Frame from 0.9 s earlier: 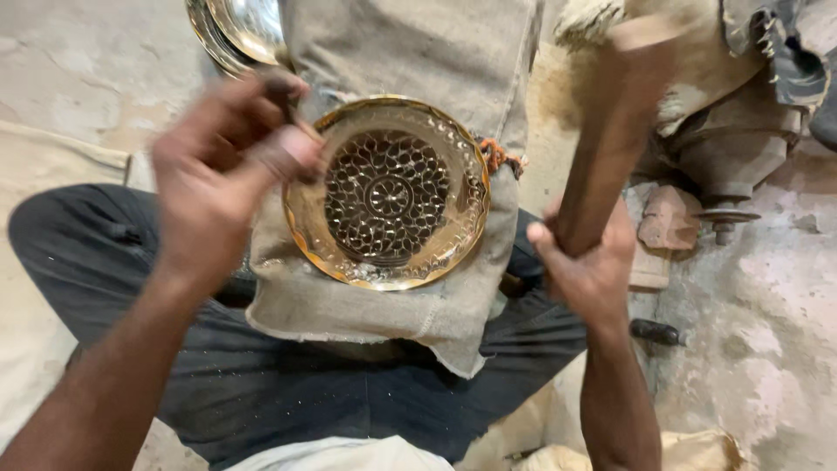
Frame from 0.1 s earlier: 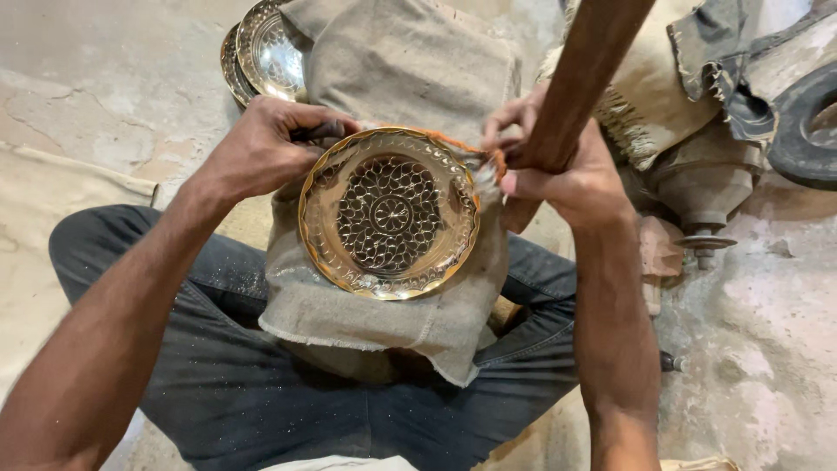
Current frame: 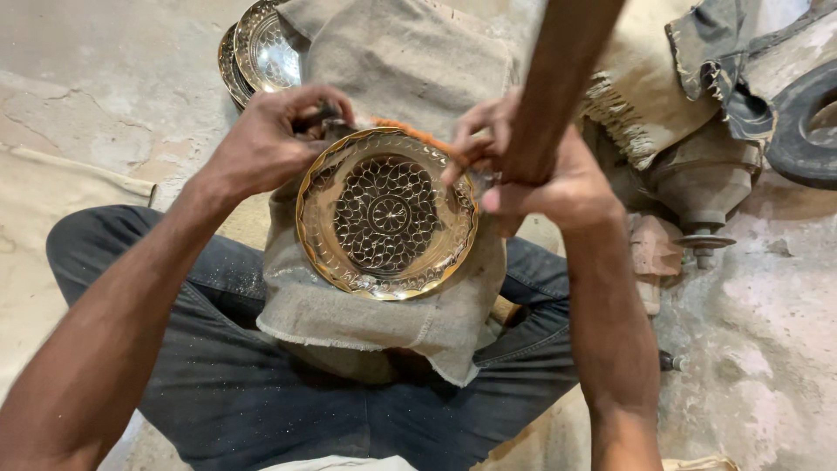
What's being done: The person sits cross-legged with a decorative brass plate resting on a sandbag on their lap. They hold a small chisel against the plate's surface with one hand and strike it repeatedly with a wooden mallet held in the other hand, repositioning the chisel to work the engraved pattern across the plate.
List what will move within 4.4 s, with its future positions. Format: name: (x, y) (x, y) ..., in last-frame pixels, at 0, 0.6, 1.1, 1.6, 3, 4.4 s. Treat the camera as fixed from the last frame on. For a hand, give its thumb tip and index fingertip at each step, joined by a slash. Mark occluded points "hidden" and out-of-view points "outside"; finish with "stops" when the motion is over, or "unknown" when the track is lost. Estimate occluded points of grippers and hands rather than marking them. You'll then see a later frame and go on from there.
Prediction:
wooden mallet: (552, 85) (563, 125) (591, 139) (597, 204) (553, 230) (505, 263)
small metal chisel: (314, 119) (283, 141) (284, 128) (267, 145) (415, 258) (408, 246)
orange and white cord: (418, 135) (416, 167) (411, 164) (401, 189) (394, 173) (394, 173)
left hand: (347, 144)/(347, 124) (311, 159)/(320, 138) (319, 147)/(336, 119) (297, 166)/(302, 156) (390, 273)/(432, 241) (395, 266)/(420, 228)
right hand: (484, 199)/(499, 156) (500, 187)/(510, 176) (502, 213)/(515, 197) (530, 238)/(534, 228) (519, 298)/(528, 277) (531, 305)/(535, 275)

